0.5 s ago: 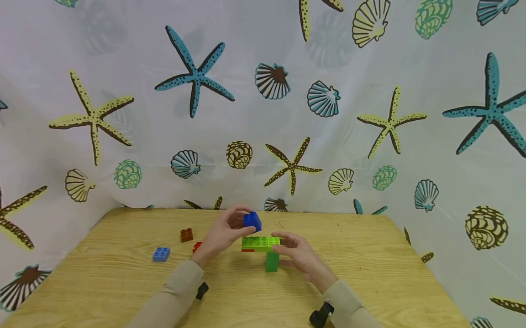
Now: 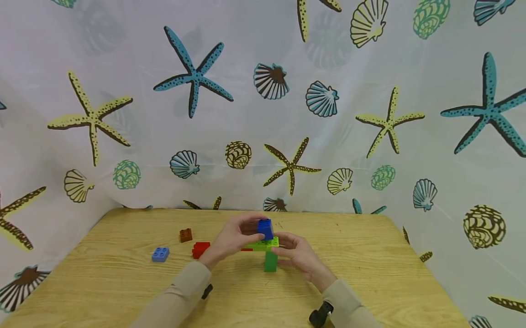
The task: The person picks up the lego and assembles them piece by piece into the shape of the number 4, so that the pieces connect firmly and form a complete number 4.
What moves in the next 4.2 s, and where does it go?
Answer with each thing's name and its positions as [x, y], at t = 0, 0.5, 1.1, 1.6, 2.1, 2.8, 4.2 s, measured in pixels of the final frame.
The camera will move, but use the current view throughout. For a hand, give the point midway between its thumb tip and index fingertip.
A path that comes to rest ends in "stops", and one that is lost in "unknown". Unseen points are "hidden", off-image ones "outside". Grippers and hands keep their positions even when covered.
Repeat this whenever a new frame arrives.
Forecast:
left hand: [253, 221] [261, 226] [260, 227] [260, 226] [259, 227] [233, 219] [200, 233]
right hand: [257, 233] [257, 232] [259, 228] [259, 222] stops

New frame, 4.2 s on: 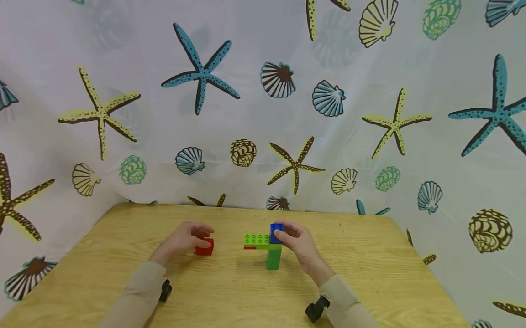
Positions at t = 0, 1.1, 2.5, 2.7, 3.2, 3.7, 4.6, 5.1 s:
red lego brick: [205, 247] [211, 236] [240, 228] [244, 228] [251, 232] stops
left hand: [204, 229] [208, 224] [232, 217] [235, 218] [242, 222] [242, 228] stops

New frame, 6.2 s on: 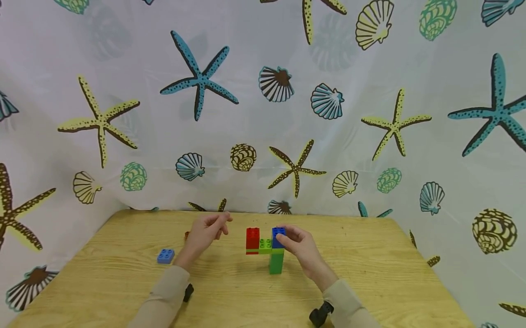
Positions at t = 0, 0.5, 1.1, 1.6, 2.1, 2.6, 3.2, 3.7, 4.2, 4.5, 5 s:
brown lego brick: [187, 236] [187, 236] [187, 236] [190, 237] [195, 234] [207, 225] [212, 218] [220, 211] [232, 210] [237, 212] [251, 217]
left hand: [220, 212] [208, 216] [192, 221] [190, 228] [192, 225] [201, 216] [206, 210] [216, 203] [226, 204] [230, 207] [242, 210]

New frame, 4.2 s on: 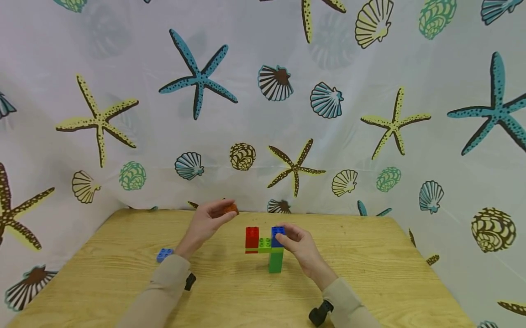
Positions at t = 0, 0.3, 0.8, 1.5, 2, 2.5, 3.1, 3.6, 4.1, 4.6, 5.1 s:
brown lego brick: [231, 210] [236, 212] [250, 216] [267, 222] [276, 227] stops
left hand: [225, 203] [230, 206] [241, 209] [255, 216] [262, 219] [264, 221] [265, 222] [265, 222] [256, 216] [234, 213] [217, 217]

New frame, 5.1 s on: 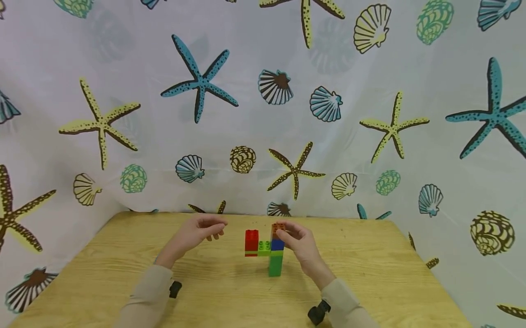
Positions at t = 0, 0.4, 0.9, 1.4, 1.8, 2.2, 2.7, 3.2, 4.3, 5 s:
light blue lego brick: [165, 258] [165, 258] [165, 258] [165, 258] [165, 258] [166, 255] [172, 253] [177, 241] [198, 223] [222, 224]
left hand: [217, 219] [201, 223] [183, 228] [174, 240] [169, 242] [167, 249] [173, 243] [178, 231] [196, 216] [216, 215]

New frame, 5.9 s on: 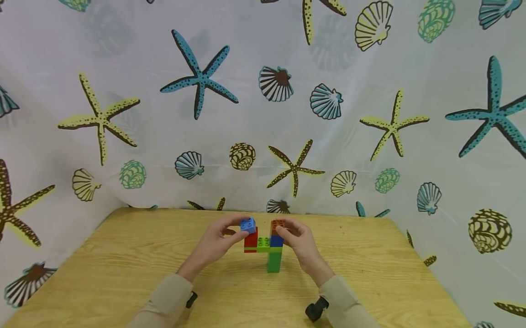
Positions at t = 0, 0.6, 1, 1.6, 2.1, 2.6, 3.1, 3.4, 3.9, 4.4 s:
left hand: [237, 219] [240, 225] [240, 224] [240, 224] [237, 219] [238, 222] [235, 228] stops
right hand: [263, 217] [262, 217] [262, 217] [261, 220] [260, 221] [261, 221] [258, 226] [258, 228] stops

